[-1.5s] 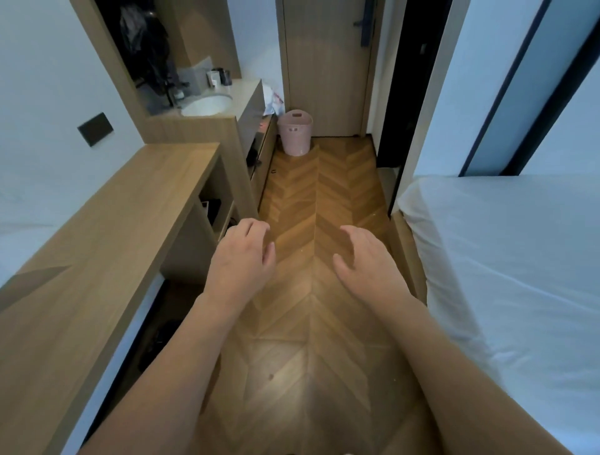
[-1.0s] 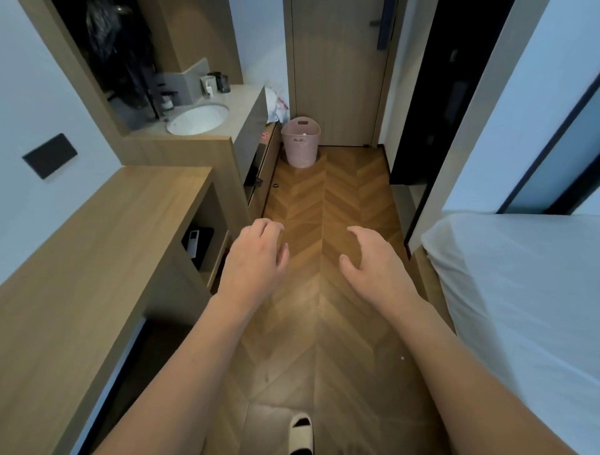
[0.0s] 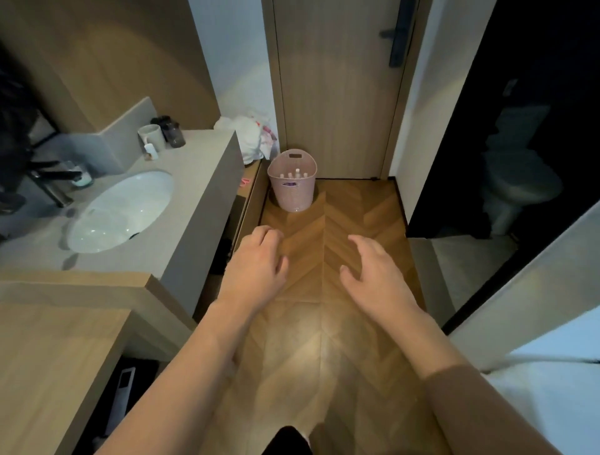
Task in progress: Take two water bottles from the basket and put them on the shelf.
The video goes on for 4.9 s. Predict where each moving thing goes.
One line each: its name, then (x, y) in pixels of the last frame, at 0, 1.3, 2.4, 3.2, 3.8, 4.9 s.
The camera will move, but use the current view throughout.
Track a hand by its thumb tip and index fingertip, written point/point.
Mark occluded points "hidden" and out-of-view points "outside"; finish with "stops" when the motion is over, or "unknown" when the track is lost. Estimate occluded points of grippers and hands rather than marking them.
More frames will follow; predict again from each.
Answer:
left hand: (286, 253)/(282, 236) (303, 76)/(301, 74) (282, 83)/(277, 85) (294, 175)/(290, 176) (292, 181)/(287, 182) (294, 188)/(289, 191)
right hand: (342, 264)/(349, 231) (322, 76)/(325, 69) (294, 82)/(288, 81) (298, 175)/(296, 176) (300, 187)/(296, 188) (298, 176)/(296, 175)

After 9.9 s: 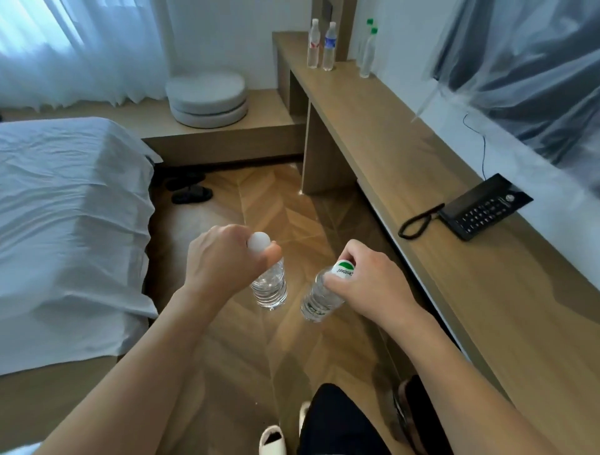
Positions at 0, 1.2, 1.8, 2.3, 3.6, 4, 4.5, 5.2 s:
clear water bottle with white cap: (267, 276) (275, 101) (300, 69) (320, 76) (325, 74) (325, 74) hidden hidden
water bottle with green-and-white cap: (324, 294) (300, 100) (324, 72) (338, 74) (342, 68) (342, 68) hidden hidden
left hand: (273, 244)/(241, 259) (275, 43)/(262, 45) (304, 14)/(293, 19) (324, 28)/(315, 27) (351, 18)/(357, 17) (355, 41)/(365, 41) (304, 100)/(317, 103) (336, 297)/(359, 322)
right hand: (327, 276)/(344, 271) (294, 53)/(301, 53) (319, 32)/(325, 30) (335, 36)/(339, 37) (354, 25)/(367, 23) (344, 54)/(360, 55) (274, 113)/(280, 125) (278, 293)/(276, 338)

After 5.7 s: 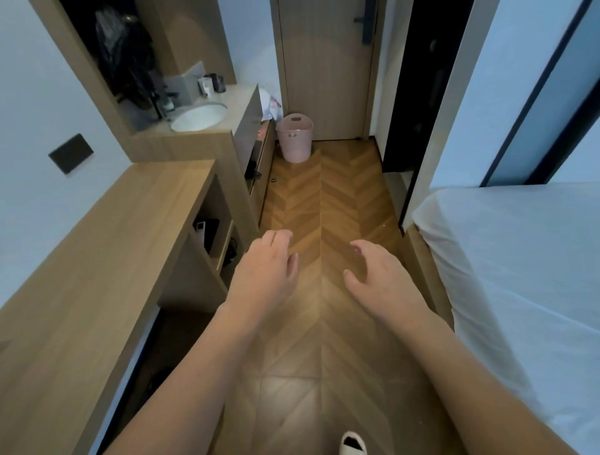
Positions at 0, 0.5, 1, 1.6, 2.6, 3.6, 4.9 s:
left hand: (298, 252)/(292, 229) (314, 154)/(308, 144) (318, 106)/(314, 101) (326, 66)/(323, 62) (318, 41)/(316, 41) (295, 58)/(292, 60) (302, 136)/(299, 139)
right hand: (345, 269)/(351, 238) (345, 164)/(348, 150) (341, 111)/(345, 103) (344, 68)/(345, 64) (332, 41)/(332, 39) (302, 58)/(298, 59) (304, 133)/(304, 133)

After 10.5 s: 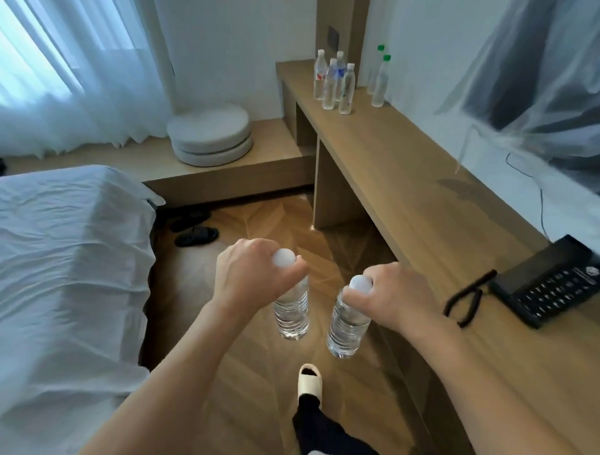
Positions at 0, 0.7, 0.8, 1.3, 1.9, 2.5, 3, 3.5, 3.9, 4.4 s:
clear ribbed water bottle with white cap: (291, 299) (304, 168) (308, 157) (337, 117) (342, 119) (343, 120) (343, 120) (343, 120) hidden hidden
clear ribbed water bottle with white cap: (349, 321) (348, 193) (350, 181) (372, 144) (375, 132) (377, 127) (377, 120) (377, 120) hidden hidden
left hand: (298, 260)/(265, 277) (314, 108)/(296, 114) (319, 97)/(301, 100) (349, 64)/(333, 68) (351, 74)/(340, 77) (353, 61)/(344, 64) (392, 74)/(399, 72) (404, 126)/(421, 129) (364, 222)/(390, 233) outside
right hand: (342, 288)/(372, 299) (344, 134)/(359, 141) (348, 123)/(361, 129) (372, 87)/(381, 94) (373, 81)/(379, 86) (374, 77)/(380, 82) (399, 91)/(414, 95) (392, 157)/(408, 171) (310, 255)/(315, 286) outside

